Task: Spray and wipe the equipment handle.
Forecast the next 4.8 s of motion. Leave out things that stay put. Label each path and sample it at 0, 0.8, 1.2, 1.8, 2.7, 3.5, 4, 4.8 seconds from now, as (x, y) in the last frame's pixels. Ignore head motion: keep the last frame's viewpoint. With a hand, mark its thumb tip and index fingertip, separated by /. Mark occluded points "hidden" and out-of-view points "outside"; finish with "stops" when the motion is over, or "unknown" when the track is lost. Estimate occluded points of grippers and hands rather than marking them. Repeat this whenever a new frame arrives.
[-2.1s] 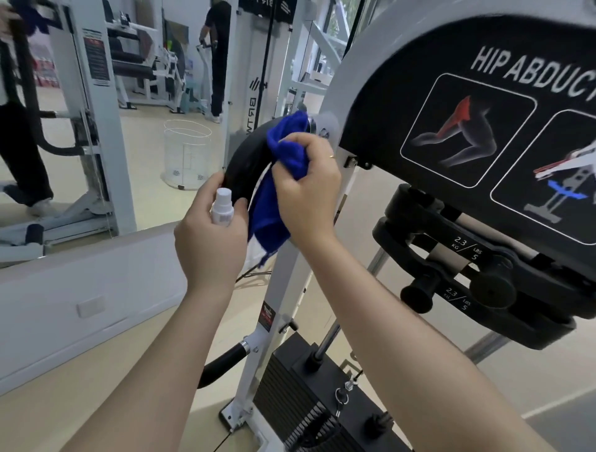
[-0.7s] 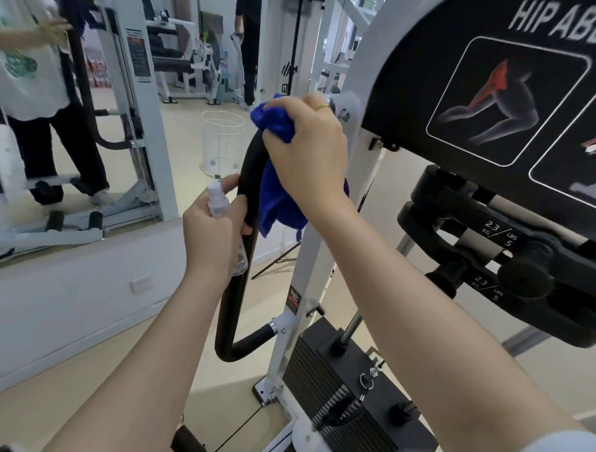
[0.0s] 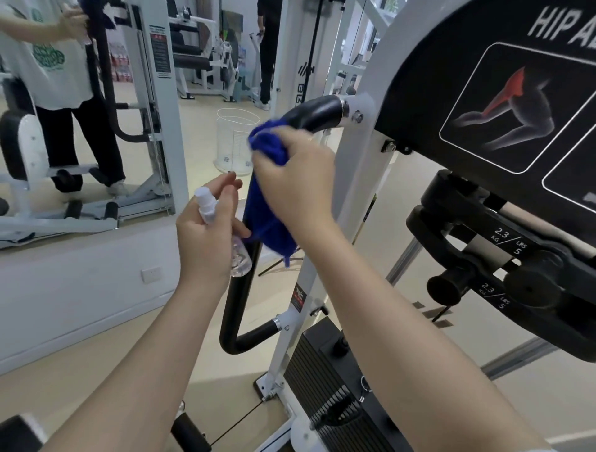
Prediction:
blue towel: (266, 191) (207, 209) (213, 222) (287, 167) (291, 149) (237, 218) (248, 213) (279, 308)
small clear spray bottle: (226, 233) (222, 250) (296, 224) (322, 182) (319, 184) (292, 218) (311, 229) (255, 303)
left hand: (228, 186)/(233, 173) (199, 202)/(208, 197) (206, 190)/(214, 197) (277, 107)/(298, 105) (281, 105)/(305, 106) (236, 226)/(240, 217) (260, 225)/(271, 215) (270, 278)/(273, 291)
right hand: (258, 150)/(254, 145) (199, 235)/(202, 211) (296, 183)/(287, 188) (326, 146)/(316, 151) (320, 151)/(312, 150) (288, 185)/(281, 186) (310, 197)/(307, 196) (274, 271)/(255, 269)

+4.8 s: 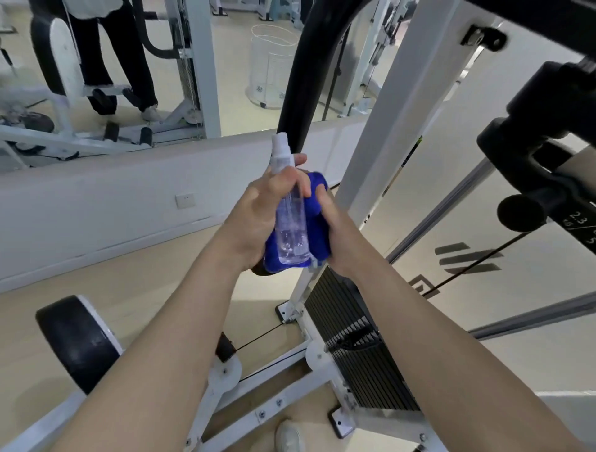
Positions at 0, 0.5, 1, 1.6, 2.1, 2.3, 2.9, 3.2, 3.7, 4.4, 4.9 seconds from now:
blue towel: (312, 224) (322, 125) (303, 186) (265, 215) (250, 221) (260, 241) (292, 273) (282, 270) (268, 283) (230, 404) outside
small clear spray bottle: (290, 205) (237, 161) (238, 213) (207, 242) (217, 270) (214, 268) (241, 272) (233, 280) (203, 308) (167, 445) outside
left hand: (310, 175)/(311, 196) (258, 153)/(250, 151) (253, 209)/(253, 204) (218, 228)/(213, 233) (228, 259)/(224, 260) (227, 259)/(222, 262) (249, 264)/(245, 252) (242, 273)/(241, 261) (214, 295)/(210, 288) (169, 406)/(188, 416) outside
right hand: (311, 181)/(289, 181) (324, 105)/(334, 93) (296, 179)/(308, 168) (277, 213)/(256, 205) (260, 219)/(245, 219) (261, 250)/(241, 242) (289, 258)/(293, 247) (286, 258)/(287, 246) (271, 270)/(273, 264) (225, 355)/(219, 381) outside

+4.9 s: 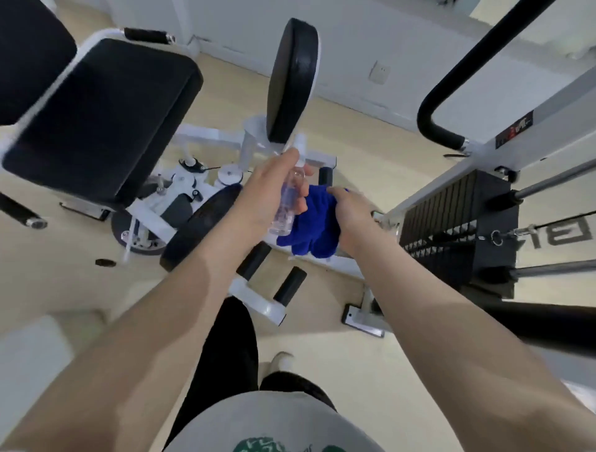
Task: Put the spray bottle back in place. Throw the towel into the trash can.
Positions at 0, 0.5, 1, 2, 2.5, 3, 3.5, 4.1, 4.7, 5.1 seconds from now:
blue towel: (315, 222) (223, 329) outside (45, 373) (31, 367) outside (1, 381) (42, 364) outside outside
small clear spray bottle: (290, 191) (108, 388) outside outside outside outside outside outside outside outside
left hand: (297, 151)/(314, 174) (109, 331)/(126, 357) outside outside outside outside outside (10, 391)/outside outside outside
right hand: (324, 192)/(320, 201) (215, 292)/(214, 296) outside (25, 368)/(27, 353) outside outside outside (21, 351)/(26, 360) outside outside

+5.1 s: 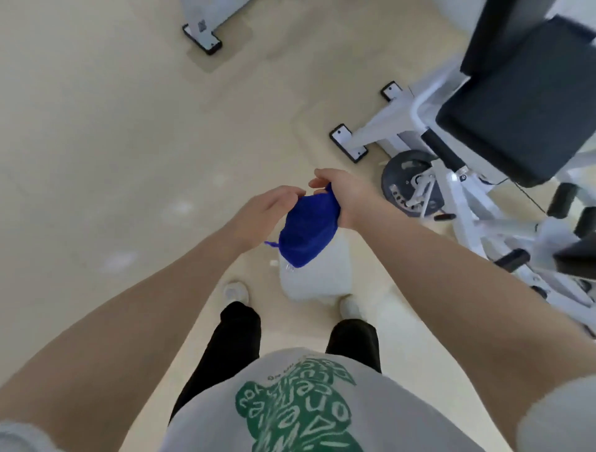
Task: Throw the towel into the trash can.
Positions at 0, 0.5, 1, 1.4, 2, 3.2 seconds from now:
blue towel: (307, 226) (410, 349) outside outside outside outside
left hand: (295, 196)/(308, 194) (413, 343)/(422, 334) outside outside outside outside
right hand: (313, 173)/(311, 188) (475, 306)/(473, 315) outside outside outside outside

